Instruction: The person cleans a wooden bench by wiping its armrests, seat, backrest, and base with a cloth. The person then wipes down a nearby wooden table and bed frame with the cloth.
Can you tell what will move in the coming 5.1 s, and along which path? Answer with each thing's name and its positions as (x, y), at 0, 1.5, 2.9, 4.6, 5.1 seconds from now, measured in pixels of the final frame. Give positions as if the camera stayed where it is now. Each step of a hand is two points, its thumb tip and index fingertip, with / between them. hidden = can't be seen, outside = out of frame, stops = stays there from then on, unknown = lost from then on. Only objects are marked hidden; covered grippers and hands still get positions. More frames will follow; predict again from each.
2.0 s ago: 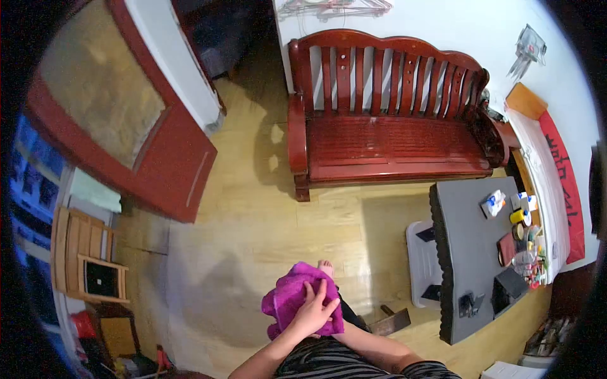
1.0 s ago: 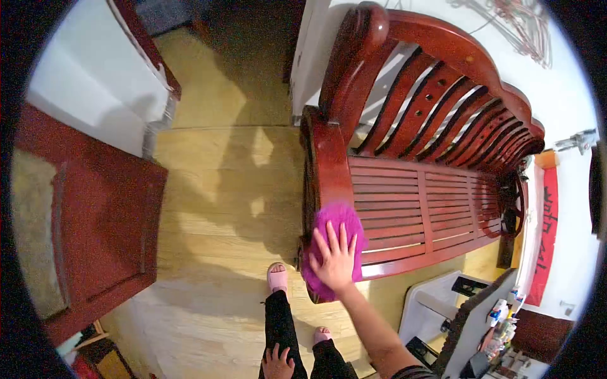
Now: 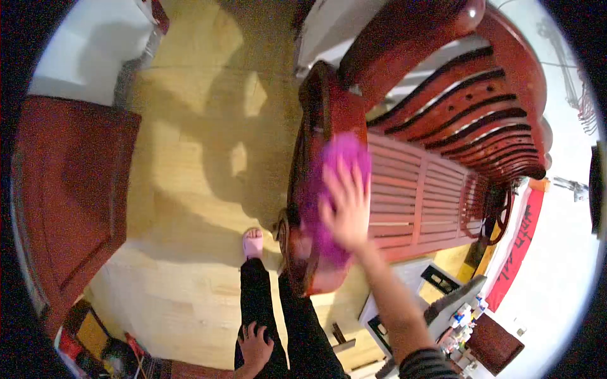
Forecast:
purple cleaning cloth: (338, 197) (339, 205) (342, 176) (387, 231) (423, 247)
left hand: (270, 340)/(263, 327) (291, 330)/(286, 319) (251, 286)/(251, 272) (358, 189)/(354, 168) (360, 189)/(353, 166)
right hand: (323, 202)/(325, 174) (331, 218)/(334, 189) (313, 186)/(316, 156) (375, 233)/(385, 223) (413, 246)/(423, 241)

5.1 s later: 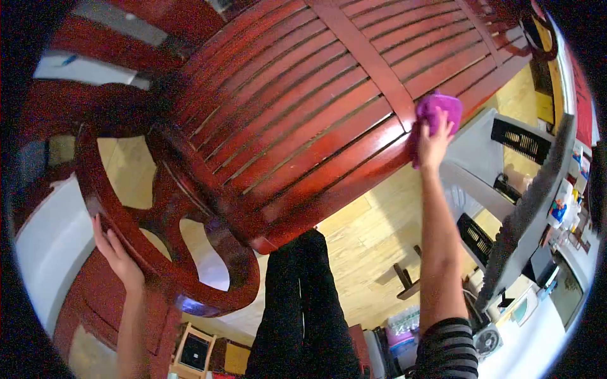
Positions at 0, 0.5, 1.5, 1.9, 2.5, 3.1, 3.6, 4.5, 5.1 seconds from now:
purple cleaning cloth: (436, 121) (352, 141) (263, 30) outside (229, 118) (227, 184) (170, 123) (161, 187) (202, 240)
right hand: (417, 128)/(430, 110) (357, 161)/(351, 141) (253, 50)/(250, 28) (317, 6)/outside (244, 136)/(215, 126) (231, 193)/(213, 195) (159, 154)/(157, 152) (164, 188)/(155, 187) (199, 253)/(193, 240)

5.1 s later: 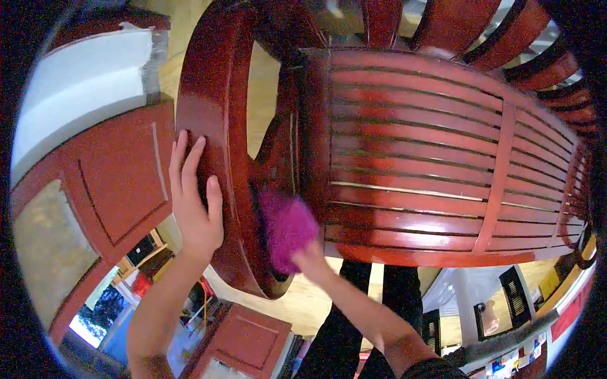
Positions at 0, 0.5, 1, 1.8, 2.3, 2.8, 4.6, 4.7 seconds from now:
purple cleaning cloth: (288, 230) (282, 245) (298, 216) (316, 230) (437, 203) (526, 150) (518, 245) (523, 243)
left hand: (211, 174)/(199, 138) (210, 174)/(199, 140) (207, 174)/(199, 139) (202, 177)/(194, 143) (206, 175)/(199, 141) (198, 171)/(186, 138) unknown
right hand: (278, 241)/(275, 221) (284, 270)/(283, 264) (268, 236)/(274, 226) (317, 248)/(310, 231) (423, 213)/(434, 197) (518, 145)/(528, 137) (513, 260)/(518, 243) (515, 258)/(523, 242)

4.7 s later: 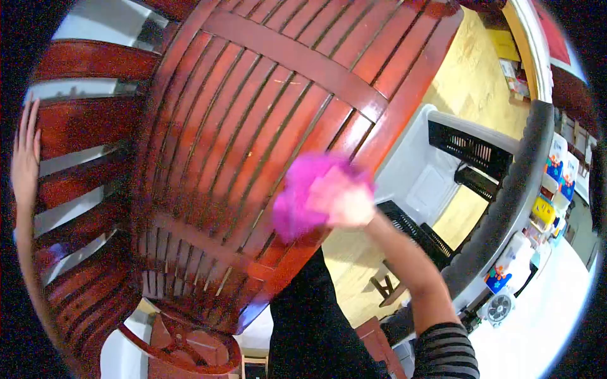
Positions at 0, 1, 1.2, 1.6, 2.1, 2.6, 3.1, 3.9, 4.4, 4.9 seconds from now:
purple cleaning cloth: (318, 192) (400, 22) (226, 124) outside (220, 101) outside outside (429, 31) outside outside
right hand: (325, 220)/(308, 200) (378, 21)/(389, 13) (219, 158)/(203, 144) outside (226, 116)/(209, 115) outside outside (431, 48)/(439, 28) outside outside

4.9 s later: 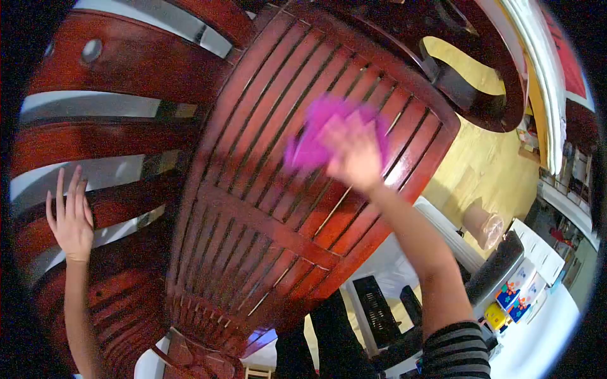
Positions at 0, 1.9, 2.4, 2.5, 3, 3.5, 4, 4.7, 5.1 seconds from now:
purple cleaning cloth: (337, 135) (306, 312) (274, 336) (264, 345) (258, 376) outside outside outside hidden
left hand: (79, 195)/(81, 174) outside outside outside outside outside outside (193, 374)/(186, 372) (192, 373)/(186, 373)
right hand: (332, 160)/(324, 133) (304, 314)/(324, 308) (271, 338)/(288, 335) (261, 345)/(276, 343) (255, 378)/(255, 373) outside outside outside unknown

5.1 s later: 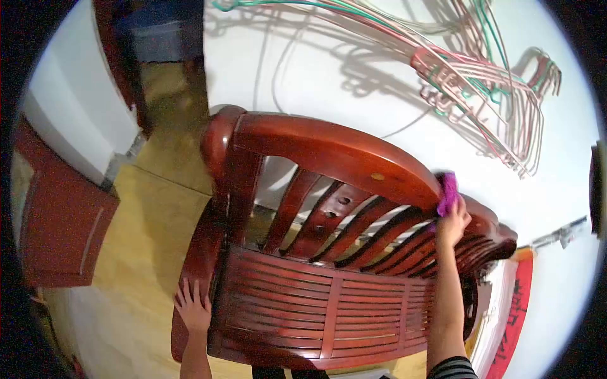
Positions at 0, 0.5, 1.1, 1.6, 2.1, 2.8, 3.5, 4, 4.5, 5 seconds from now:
purple cleaning cloth: (447, 196) (374, 156) (211, 115) (221, 207) (253, 142) (243, 246) (280, 213) (275, 259) (296, 240) (374, 219)
left hand: (204, 297)/(195, 281) (206, 298)/(194, 282) (204, 297)/(193, 282) (205, 297)/(195, 281) (207, 296)/(196, 280) (203, 290)/(193, 272) (191, 297)/(182, 279) (188, 304)/(178, 286) (188, 307)/(180, 290) (186, 310)/(178, 294)
right hand: (447, 214)/(451, 192) (372, 185)/(365, 153) (204, 113)/(217, 104) (218, 217)/(210, 205) (259, 177)/(248, 160) (245, 254)/(241, 248) (275, 224)/(264, 213) (278, 267)/(268, 261) (301, 249)/(288, 239) (380, 241)/(373, 232)

